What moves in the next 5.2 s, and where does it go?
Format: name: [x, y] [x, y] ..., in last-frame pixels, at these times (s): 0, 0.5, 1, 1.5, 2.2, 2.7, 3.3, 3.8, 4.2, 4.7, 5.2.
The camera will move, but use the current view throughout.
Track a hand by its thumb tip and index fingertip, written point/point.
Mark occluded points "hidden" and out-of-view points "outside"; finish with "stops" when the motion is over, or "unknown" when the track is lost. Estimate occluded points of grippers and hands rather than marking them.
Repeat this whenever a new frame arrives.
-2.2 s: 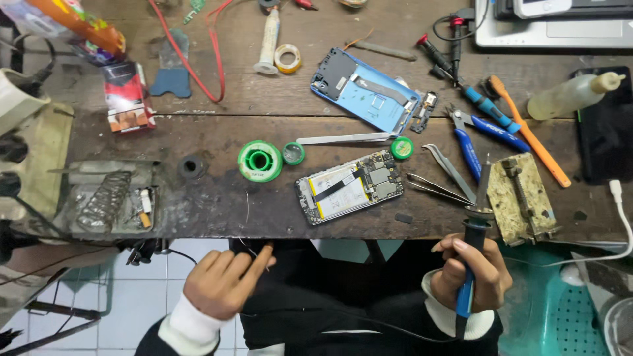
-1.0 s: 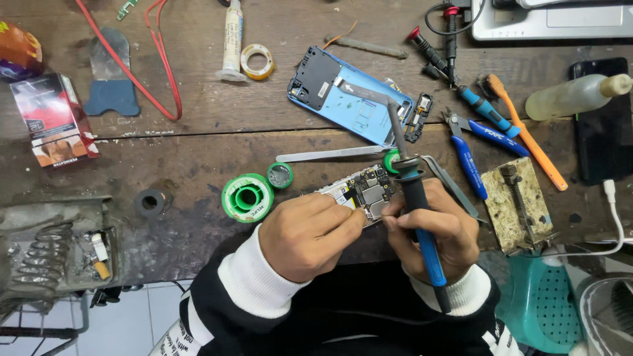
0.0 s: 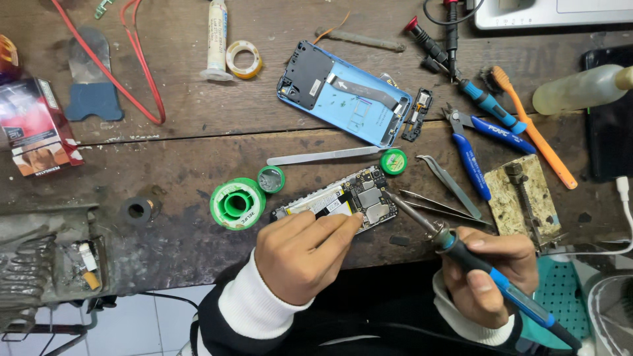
blue and black soldering iron: [473, 263] [462, 264] [447, 270] [440, 270] stops
left hand: [349, 225]/[359, 218] [337, 217]/[349, 212] [347, 215]/[347, 215] [349, 215]/[348, 215] [349, 215]/[348, 214] [349, 215]/[349, 212] [351, 216]/[349, 213] [352, 217]/[349, 214] [347, 217]/[349, 215] [351, 213]/[347, 215] [354, 214]/[352, 212]
right hand: [478, 276]/[478, 249] [467, 277]/[469, 252] [451, 276]/[450, 266] [439, 273]/[438, 262] stops

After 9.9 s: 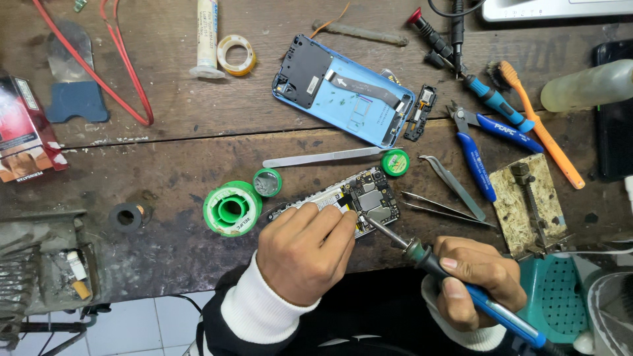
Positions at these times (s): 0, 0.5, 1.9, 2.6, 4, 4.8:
blue and black soldering iron: [446, 277] [480, 257] [475, 270] [459, 274] stops
right hand: [450, 277]/[445, 268] [473, 277]/[483, 244] [468, 275]/[475, 253] [449, 277]/[458, 258] stops

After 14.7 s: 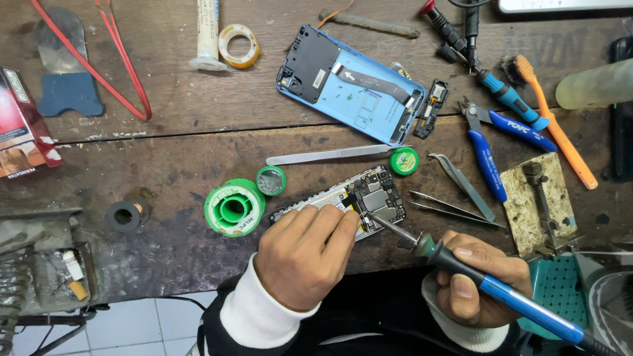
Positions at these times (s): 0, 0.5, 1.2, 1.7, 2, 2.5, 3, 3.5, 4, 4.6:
blue and black soldering iron: [468, 276] [467, 275] [481, 277] [472, 290] [447, 299] [439, 295] stops
left hand: [355, 213]/[350, 222] [354, 212]/[349, 222] [354, 216]/[346, 224] [355, 235]/[362, 230] [363, 245]/[359, 230] [363, 243]/[360, 227] [364, 245]/[360, 221] [364, 237]/[361, 223] stops
right hand: [459, 275]/[466, 257] [457, 275]/[464, 257] [472, 279]/[479, 258] [456, 285]/[476, 273] [431, 298]/[446, 284] [428, 290]/[437, 280] [422, 287]/[434, 281] [426, 290]/[435, 281] [424, 286]/[433, 280] [426, 285]/[432, 280]

